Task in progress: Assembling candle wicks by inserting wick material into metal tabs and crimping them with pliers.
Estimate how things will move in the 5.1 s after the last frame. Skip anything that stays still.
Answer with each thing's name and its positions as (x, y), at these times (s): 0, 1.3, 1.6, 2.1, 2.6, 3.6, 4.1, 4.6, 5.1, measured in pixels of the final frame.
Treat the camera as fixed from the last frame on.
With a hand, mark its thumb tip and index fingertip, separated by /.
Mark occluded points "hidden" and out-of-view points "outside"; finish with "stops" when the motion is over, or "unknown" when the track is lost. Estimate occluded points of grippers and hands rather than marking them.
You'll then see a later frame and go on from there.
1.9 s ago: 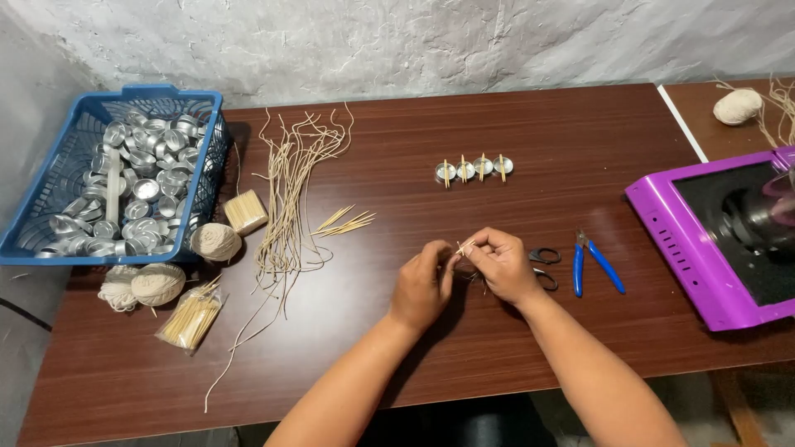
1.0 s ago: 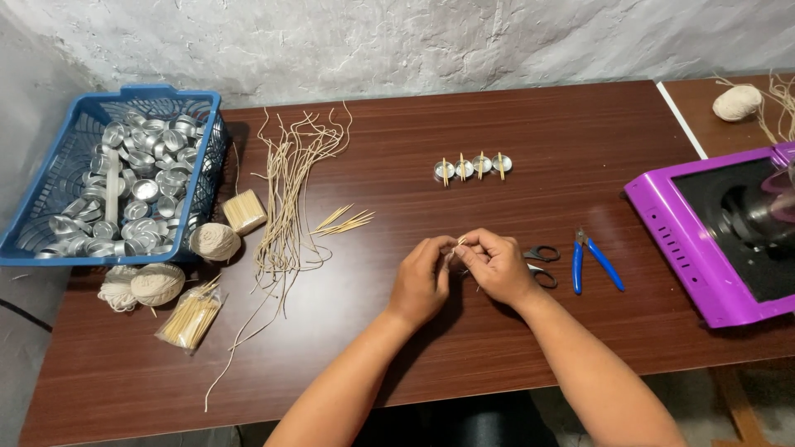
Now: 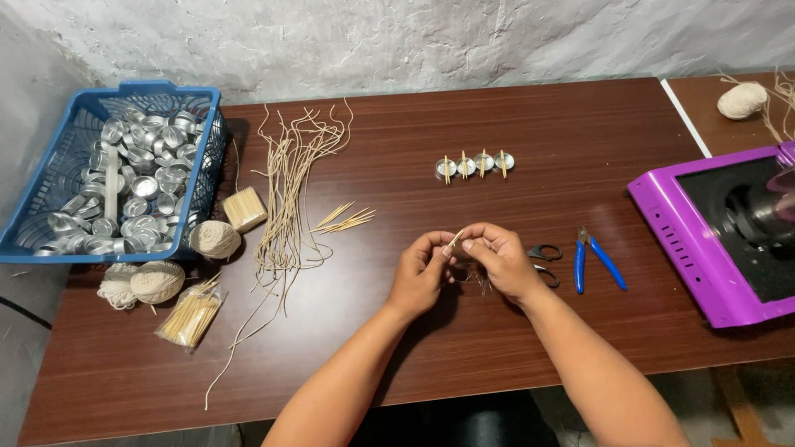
toothpick wick holder with wick: (453, 242) (456, 246) (455, 247) (453, 251) (451, 249) (461, 262) (449, 264) (446, 247) (443, 269)
left hand: (448, 247)/(454, 238) (451, 251)/(455, 244) (452, 252)/(455, 248) (448, 254)/(450, 255) (448, 252)/(449, 254) (454, 264)/(450, 268) (443, 261)/(445, 269) (442, 249)/(445, 252) (437, 265)/(435, 273)
right hand: (458, 241)/(451, 232) (450, 248)/(448, 248) (451, 248)/(450, 246) (455, 257)/(452, 254) (457, 251)/(450, 244) (461, 252)/(457, 256) (458, 259)/(456, 262) (454, 251)/(450, 254) (449, 262)/(452, 265)

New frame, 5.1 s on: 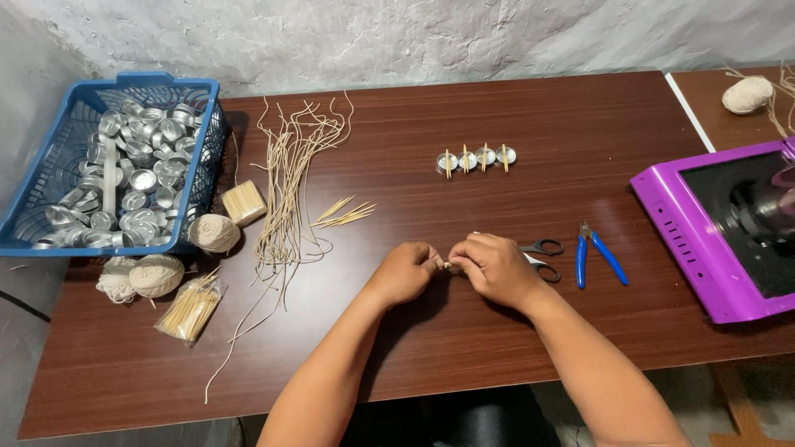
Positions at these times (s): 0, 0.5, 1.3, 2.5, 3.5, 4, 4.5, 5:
toothpick wick holder with wick: (446, 264) (446, 242) (443, 241) (446, 240) (447, 245) (449, 252) stops
left hand: (439, 260)/(438, 268) (440, 243)/(443, 248) (436, 242)/(436, 244) (441, 242)/(445, 247) (445, 252)/(447, 258) (446, 255)/(446, 259) stops
right hand: (451, 257)/(455, 260) (453, 246)/(451, 250) (451, 247)/(447, 249) (463, 239)/(457, 238) (458, 251)/(452, 246) (452, 248)/(443, 239) (458, 251)/(449, 246) (458, 246)/(452, 243)

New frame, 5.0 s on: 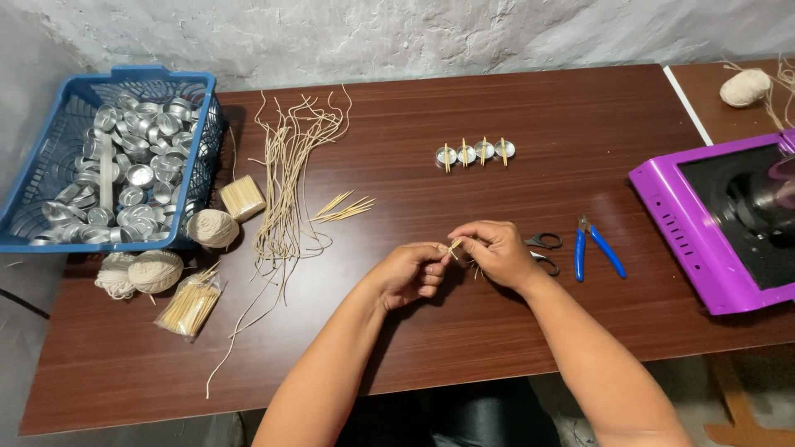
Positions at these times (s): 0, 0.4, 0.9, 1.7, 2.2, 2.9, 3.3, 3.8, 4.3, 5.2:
toothpick wick holder with wick: (451, 250) (442, 232) (433, 227) (436, 228) (435, 228) (444, 241) (446, 244) (447, 243) (430, 222) (434, 222)
blue-handled cutting pliers: (591, 242) (591, 242) (591, 242) (590, 242) (602, 241) (471, 281) (468, 283) (468, 274) (526, 291) (593, 232)
left hand: (446, 254)/(445, 259) (437, 235)/(443, 245) (430, 231)/(436, 239) (432, 233)/(438, 239) (431, 231)/(435, 238) (443, 243)/(444, 254) (443, 246)/(445, 256) (443, 245)/(444, 256) (429, 228)/(438, 231) (433, 230)/(442, 226)
right hand: (456, 240)/(450, 237) (474, 231)/(468, 227) (491, 227)/(482, 210) (606, 258)/(614, 243) (595, 262)/(601, 241) (485, 291)/(455, 264) (479, 287)/(451, 265) (472, 273)/(454, 280) (553, 292)/(492, 276) (550, 225)/(560, 193)

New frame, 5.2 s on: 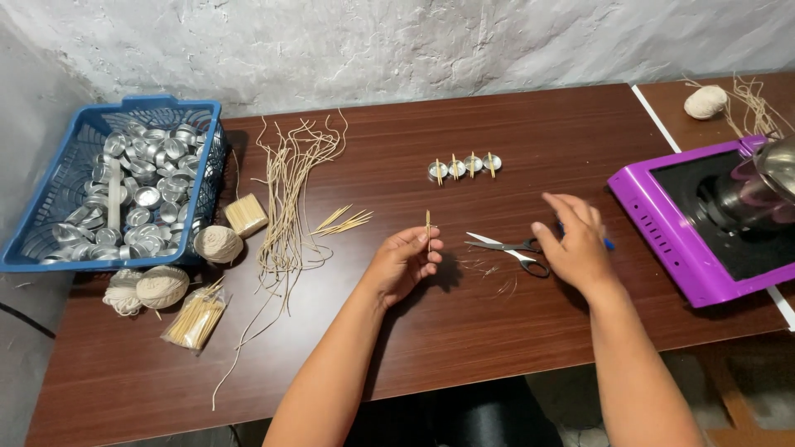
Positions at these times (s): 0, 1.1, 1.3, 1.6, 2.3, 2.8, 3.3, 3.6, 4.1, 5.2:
toothpick wick holder with wick: (429, 228) (427, 229) (431, 231) (428, 231) (430, 229) (442, 228) (447, 226) (442, 226) (447, 223) (451, 221)
aluminium tealight cup: hidden hidden hidden hidden hidden hidden hidden hidden (182, 156) (421, 231)
left hand: (428, 236)/(436, 232) (436, 233)/(437, 233) (441, 238)/(441, 238) (436, 235)/(434, 231) (437, 235)/(438, 232) (439, 245)/(438, 229) (201, 186)/(195, 175) (152, 240)/(128, 229) (185, 173)/(176, 139) (420, 246)/(416, 214)
right hand: (537, 228)/(545, 198) (436, 246)/(433, 245) (436, 243)/(435, 245) (440, 243)/(442, 245) (438, 246)/(441, 247) (445, 243)/(448, 246) (447, 239)/(451, 245) (442, 239)/(447, 246) (447, 236)/(451, 242) (462, 234)/(463, 234)

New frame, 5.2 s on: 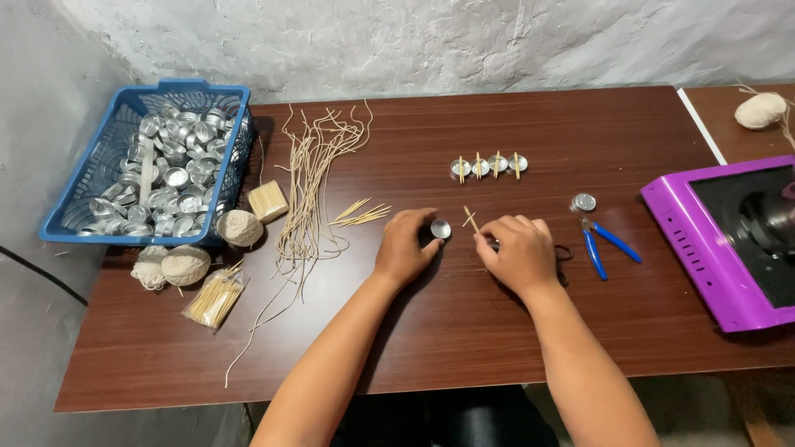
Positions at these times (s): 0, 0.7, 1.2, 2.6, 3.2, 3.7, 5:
toothpick wick holder with wick: (471, 220) (447, 233) (445, 233) (445, 233) (446, 233) stops
left hand: (437, 243)/(436, 210) (438, 251)/(431, 205) (425, 236)/(432, 218) (427, 235)/(428, 230) (428, 235)/(429, 231) (428, 237)/(430, 231) (449, 249)/(443, 219)
right hand: (481, 234)/(483, 235) (462, 240)/(469, 242) (464, 235)/(464, 231) stops

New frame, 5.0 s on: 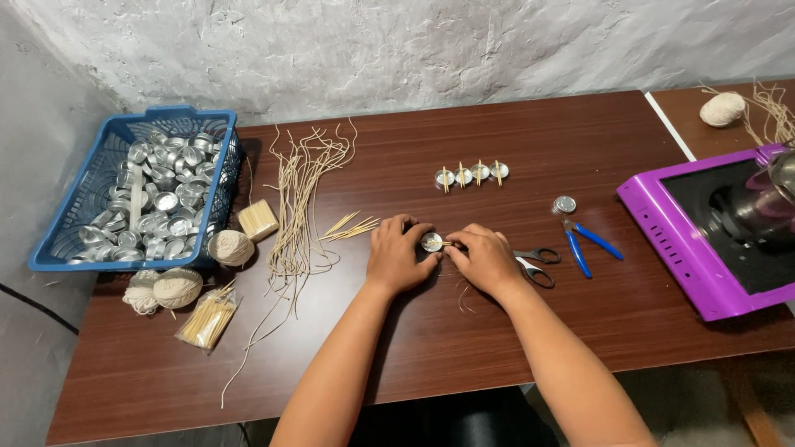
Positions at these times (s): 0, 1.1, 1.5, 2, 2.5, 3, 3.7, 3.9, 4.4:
toothpick wick holder with wick: (439, 243) (417, 189) (421, 186) (423, 183) stops
aluminium tealight cup: (431, 242) (412, 186) (417, 183) (421, 181) (424, 182) stops
left hand: (437, 259)/(429, 230) (415, 201)/(415, 177) (420, 196)/(422, 172) (426, 196)/(420, 172) (426, 196)/(426, 166) (426, 195)/(427, 172) (400, 186)/(409, 136) (435, 235)/(444, 210) (482, 284)/(479, 265)
right hand: (448, 250)/(447, 240) (471, 246)/(469, 234) (468, 249)/(468, 237) (468, 250)/(468, 238) (468, 252)/(467, 237) (469, 250)/(467, 237) (506, 219)/(500, 212) (550, 204)/(546, 197) (528, 216)/(523, 207)

